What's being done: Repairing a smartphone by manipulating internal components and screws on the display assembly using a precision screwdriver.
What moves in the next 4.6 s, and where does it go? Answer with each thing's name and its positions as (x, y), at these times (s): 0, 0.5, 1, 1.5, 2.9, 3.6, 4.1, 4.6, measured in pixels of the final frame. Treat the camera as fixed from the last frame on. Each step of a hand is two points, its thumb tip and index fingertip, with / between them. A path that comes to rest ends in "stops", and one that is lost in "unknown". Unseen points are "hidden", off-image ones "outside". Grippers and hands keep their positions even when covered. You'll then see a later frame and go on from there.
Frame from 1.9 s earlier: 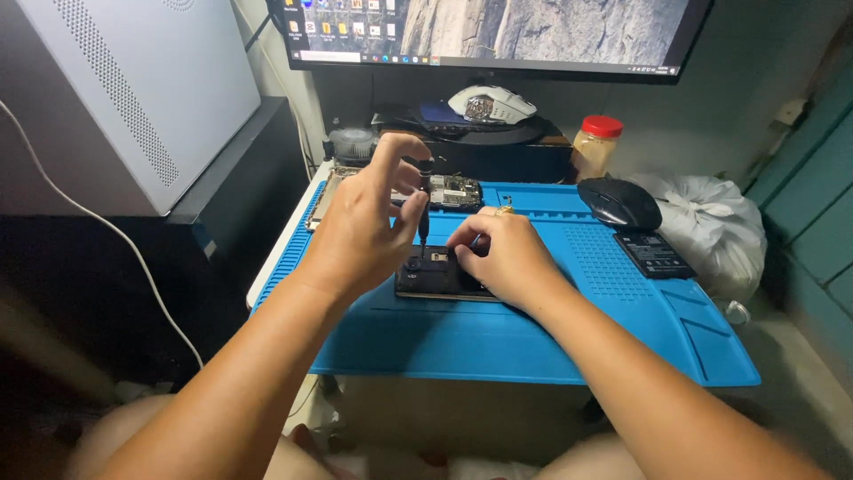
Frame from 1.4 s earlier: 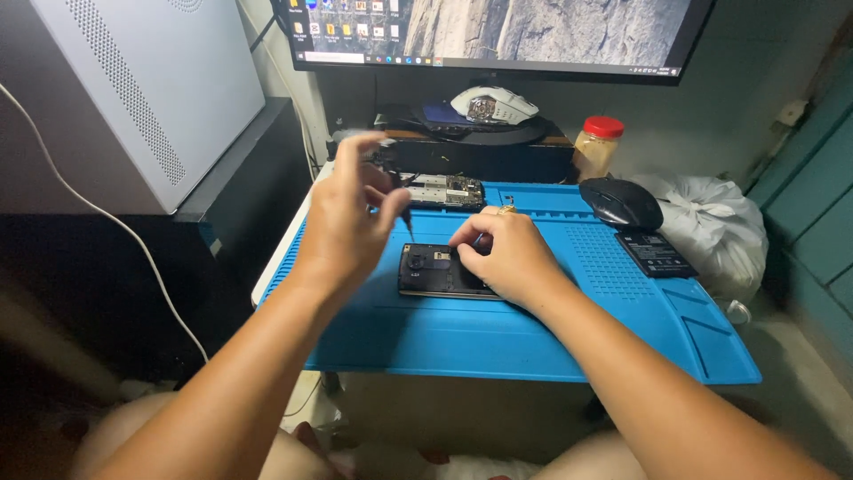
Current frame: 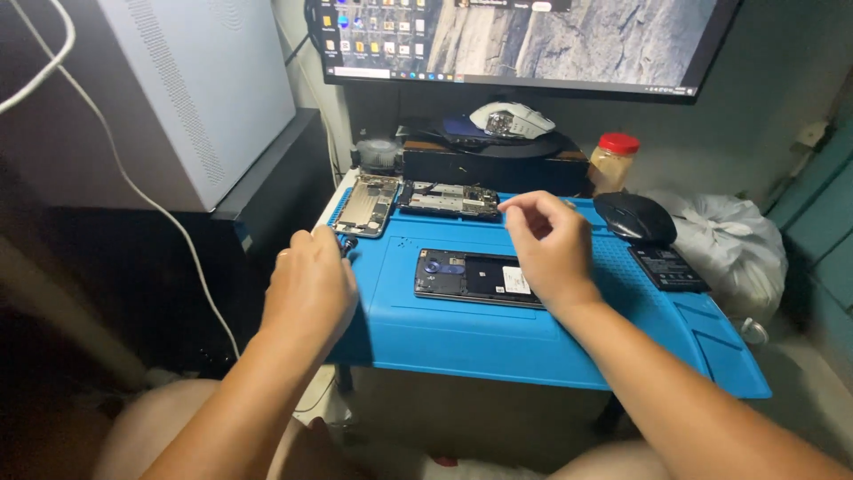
black precision screwdriver: (345, 248) (341, 277) stops
left hand: (341, 265)/(329, 255) (321, 318)/(327, 279) (207, 437)/(214, 428) (201, 425)/(217, 419) (195, 424)/(215, 419) (191, 412)/(216, 410) (177, 419)/(208, 419) (179, 423)/(208, 424)
right hand: (512, 212)/(498, 210) (555, 373)/(539, 376) (782, 369)/(768, 360) (435, 430)/(414, 421) (225, 378)/(238, 363) unknown

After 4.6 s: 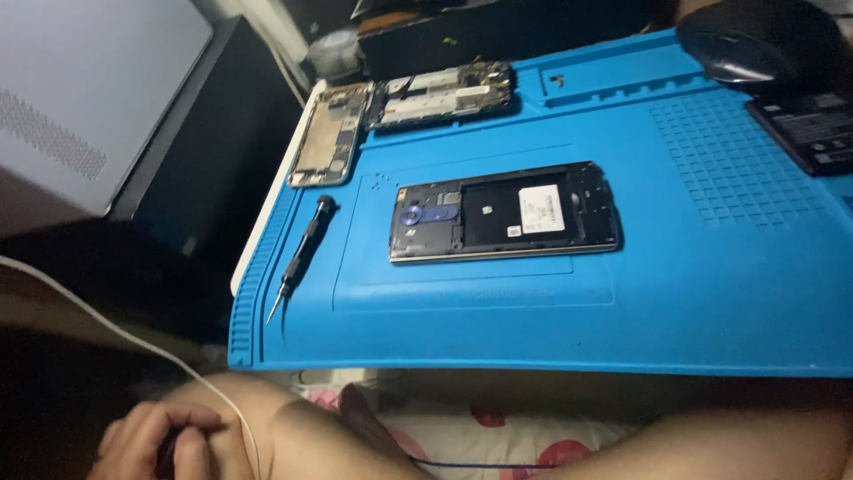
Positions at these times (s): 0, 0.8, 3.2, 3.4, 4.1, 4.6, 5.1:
left hand: (186, 440)/(219, 433) (189, 435)/(219, 428) (192, 431)/(225, 425) (191, 432)/(225, 420) (197, 424)/(219, 411) (207, 429)/(225, 419) (208, 435)/(232, 422)
right hand: (183, 416)/(181, 407) (238, 351)/(175, 421) unknown

